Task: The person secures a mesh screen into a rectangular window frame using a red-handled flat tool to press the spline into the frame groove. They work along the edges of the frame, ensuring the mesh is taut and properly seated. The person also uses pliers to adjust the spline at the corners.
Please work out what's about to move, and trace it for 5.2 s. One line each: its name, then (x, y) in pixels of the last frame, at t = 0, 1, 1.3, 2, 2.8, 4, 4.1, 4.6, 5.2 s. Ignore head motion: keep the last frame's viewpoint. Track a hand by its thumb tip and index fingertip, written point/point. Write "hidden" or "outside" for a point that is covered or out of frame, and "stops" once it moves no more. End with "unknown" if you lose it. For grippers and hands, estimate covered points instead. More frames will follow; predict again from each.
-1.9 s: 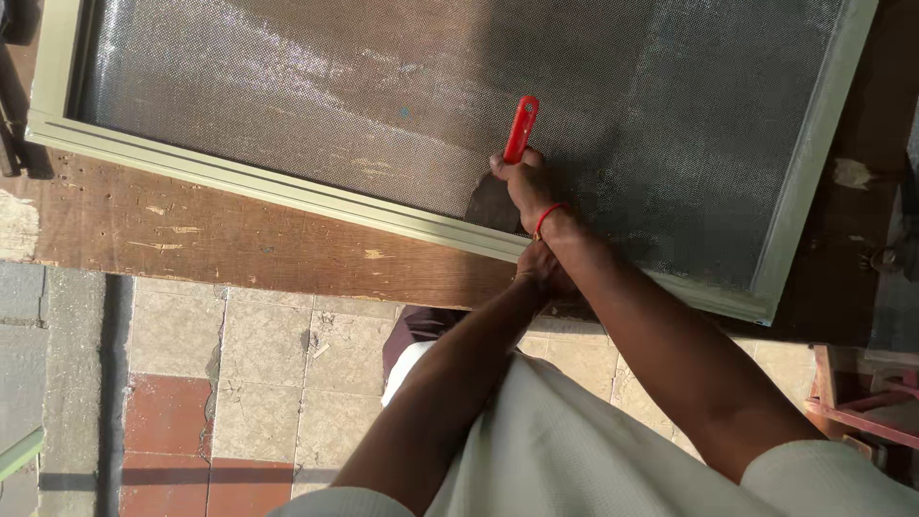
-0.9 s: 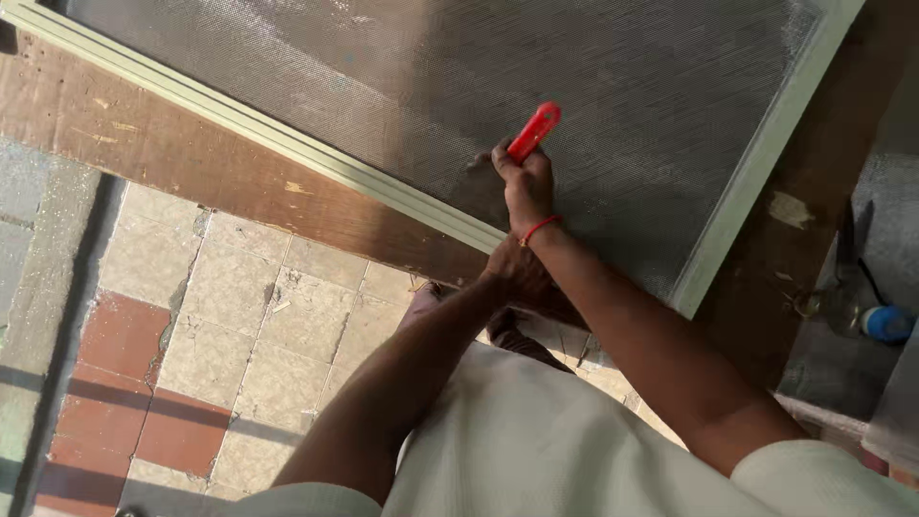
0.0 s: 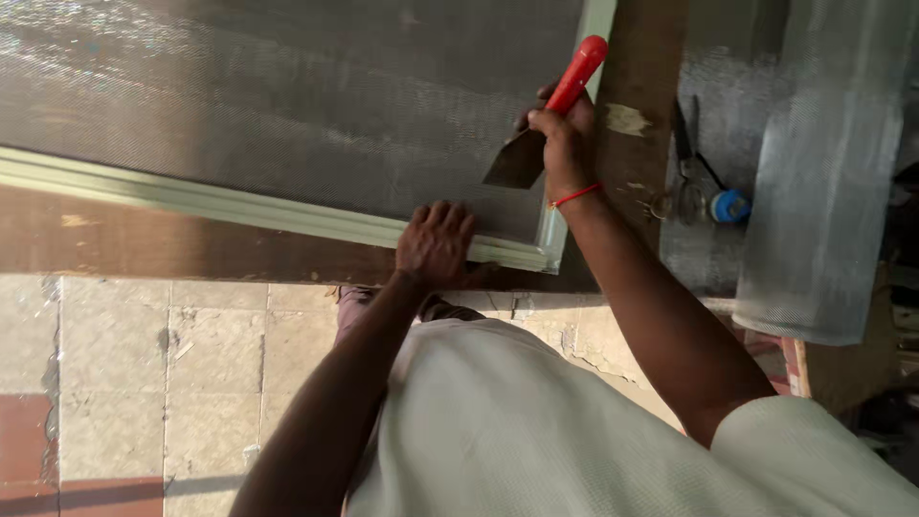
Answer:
pale green window frame with mesh screen: (294, 101) (316, 96) (316, 97) (314, 102) (300, 112) (271, 85) (256, 76) (301, 52) outside
red-handled flat scraper: (546, 118) (633, 186) (633, 186) (579, 175) (536, 211) (428, 174) (435, 180) (497, 247) (480, 196)
left hand: (488, 264)/(464, 222) (517, 232)/(501, 226) (520, 283)/(502, 235) (488, 272)/(459, 227) (484, 274)/(455, 227) (406, 259)/(380, 215) (409, 261)/(383, 219) (255, 241)/(224, 207) (50, 215)/outside
right hand: (533, 123)/(536, 107) (538, 204)/(541, 209) (584, 182)/(590, 167) (580, 163)/(585, 141) (530, 196)/(522, 197) (416, 160)/(414, 170) (426, 167)/(425, 171) (480, 255)/(488, 231) (452, 188)/(468, 181)

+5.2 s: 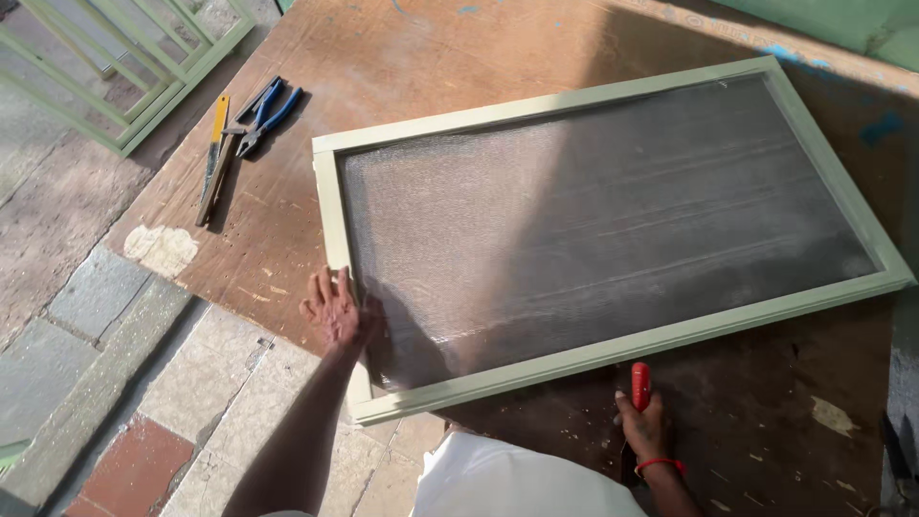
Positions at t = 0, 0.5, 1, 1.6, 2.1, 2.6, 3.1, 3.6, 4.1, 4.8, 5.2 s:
pale green window frame with mesh screen: (589, 230) (483, 223) (499, 196) (507, 222) (551, 209) (529, 235) (481, 249) (507, 270) (498, 249) (492, 257) (513, 274)
red-handled flat scraper: (640, 409) (604, 343) (619, 412) (695, 376) (656, 445) (731, 434) (727, 402) (789, 411) stops
left hand: (379, 291)/(353, 271) (361, 424)/(323, 394) (338, 358)/(295, 339) (423, 464)/(411, 446) (503, 409)/(532, 372) (576, 474)/(587, 421) (594, 457)/(591, 403) (555, 428)/(541, 371) (574, 454)/(553, 405) (623, 486)/(607, 439) (625, 477)/(611, 424)
right hand: (615, 392)/(628, 394) (584, 340)/(584, 316) (592, 400)/(628, 367) (675, 369)/(684, 350) (631, 419)/(639, 433) (691, 433)/(705, 444) (699, 401)/(716, 409) (661, 429)/(667, 419) (640, 446)/(654, 449) (639, 453)/(654, 462) (692, 428)/(705, 427)

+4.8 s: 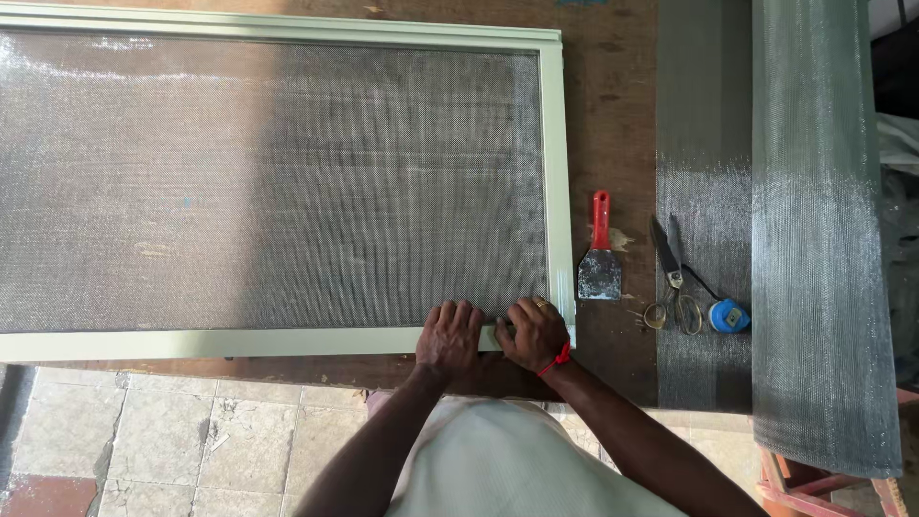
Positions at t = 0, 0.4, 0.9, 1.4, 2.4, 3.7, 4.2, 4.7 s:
pale green window frame with mesh screen: (266, 187) (303, 196) (321, 215) (321, 223) (303, 225) (292, 230) (283, 234) (284, 232)
red-handled flat scraper: (600, 247) (600, 247) (596, 206) (520, 247) (476, 255) (442, 280) (394, 259) (397, 278)
left hand: (497, 350)/(474, 314) (496, 343)/(471, 300) (502, 337)/(465, 297) (501, 335)/(466, 300) (472, 343)/(432, 307) (442, 343)/(405, 305) (402, 348)/(363, 313) (392, 350)/(357, 313)
right hand: (500, 316)/(515, 319) (537, 274)/(548, 267) (578, 207)/(591, 191) (514, 249)/(516, 237) (467, 253)/(475, 245) (446, 279)/(452, 271) (394, 257)/(401, 256) (402, 275)/(410, 271)

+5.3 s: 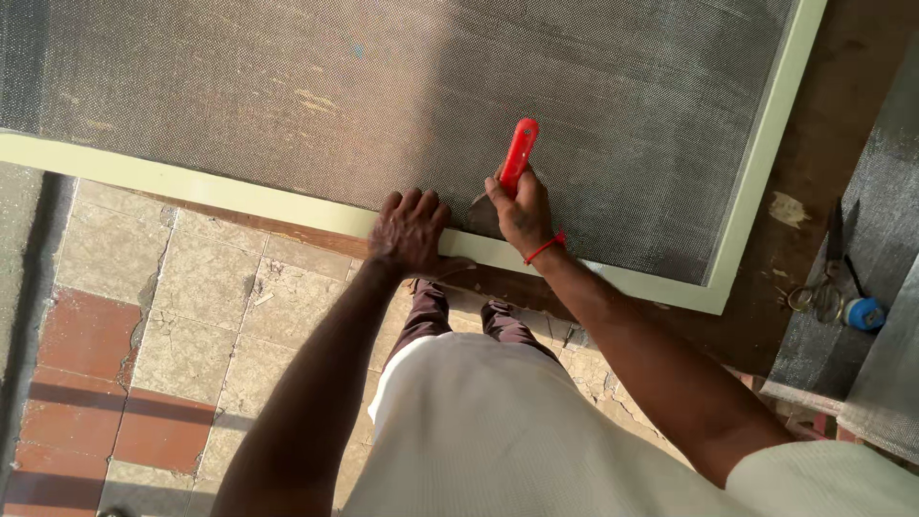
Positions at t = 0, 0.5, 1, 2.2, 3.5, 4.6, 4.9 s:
pale green window frame with mesh screen: (395, 103) (447, 83) (460, 95) (440, 89) (466, 77) (449, 68) (449, 57)
red-handled flat scraper: (507, 184) (568, 166) (544, 165) (464, 171) (401, 162) (315, 116) (292, 111)
left hand: (470, 267)/(437, 215) (520, 257)/(493, 207) (498, 256)/(463, 211) (448, 247)/(412, 197) (403, 238)/(368, 179) (299, 208)/(294, 158) (296, 203)/(295, 153)
right hand: (491, 180)/(499, 179) (549, 160)/(552, 159) (522, 163)/(529, 166) (461, 169)/(470, 162) (407, 154)/(416, 148) (337, 111)/(349, 113) (321, 127)/(338, 123)

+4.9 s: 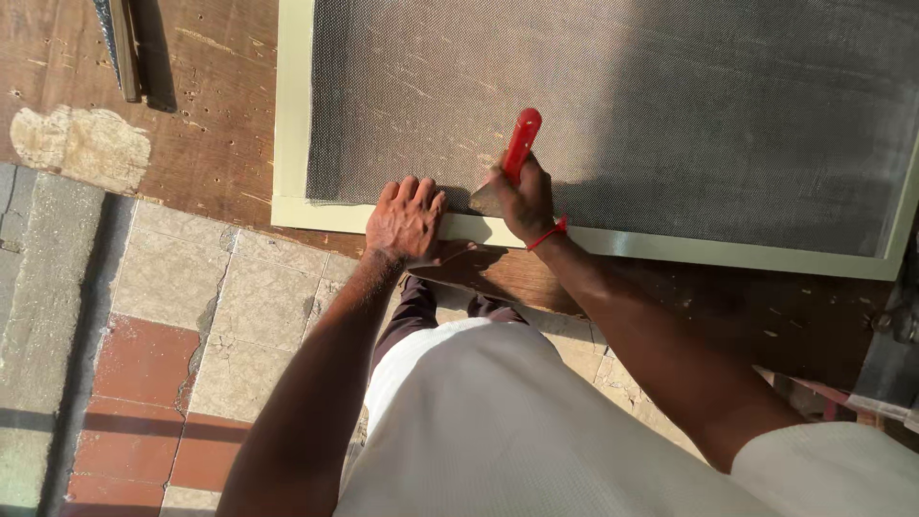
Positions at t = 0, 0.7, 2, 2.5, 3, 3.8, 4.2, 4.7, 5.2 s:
pale green window frame with mesh screen: (603, 101) (610, 75) (611, 25) (613, 31) (614, 67) (704, 67) (700, 60) (749, 43) (716, 28)
red-handled flat scraper: (508, 169) (650, 248) (687, 248) (687, 248) (687, 248) (643, 148) (594, 163) (561, 180) (552, 190)
left hand: (441, 244)/(437, 196) (465, 260)/(428, 214) (379, 111)/(374, 83) (402, 112)/(362, 57) (466, 182)/(437, 127) (508, 229)/(506, 210) (511, 232)/(507, 198) (517, 267)/(485, 230) (480, 246)/(477, 217)
right hand: (490, 175)/(499, 169) (624, 246)/(630, 243) (426, 193)/(411, 189) (431, 203)/(420, 204) (538, 230)/(533, 209) (614, 133)/(616, 122) (557, 141)/(556, 140) (530, 155)/(527, 156) (516, 179)/(513, 176)

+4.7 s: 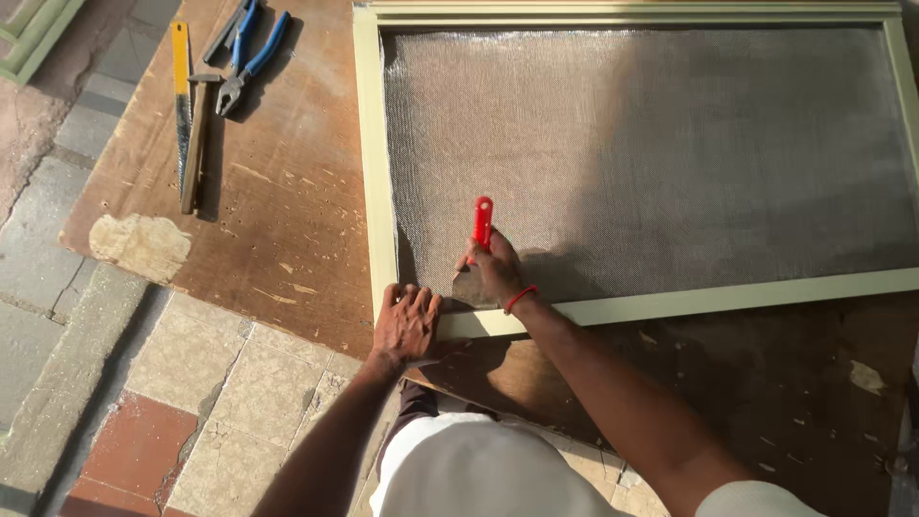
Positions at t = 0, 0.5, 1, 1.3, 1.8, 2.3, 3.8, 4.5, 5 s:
pale green window frame with mesh screen: (639, 161) (612, 150) (589, 168) (610, 140) (650, 181) (552, 177) (770, 140) (773, 139) (719, 143)
red-handled flat scraper: (480, 251) (458, 253) (422, 237) (429, 250) (587, 361) (624, 392) outside stops
left hand: (456, 336)/(432, 300) (426, 314)/(427, 289) (438, 325)/(382, 263) (437, 318)/(386, 258) (394, 262)/(377, 261) (403, 337)/(395, 341) (542, 351)/(534, 316) (561, 375)/(534, 300) (581, 391)/(557, 327)
right hand: (473, 239)/(472, 240) (452, 253)/(454, 253) (419, 230)/(421, 233) (436, 251)/(440, 249) (567, 335)/(573, 340) (584, 352)/(597, 350) (571, 348)/(574, 341) (692, 378)/(711, 384) (669, 376)/(684, 379)

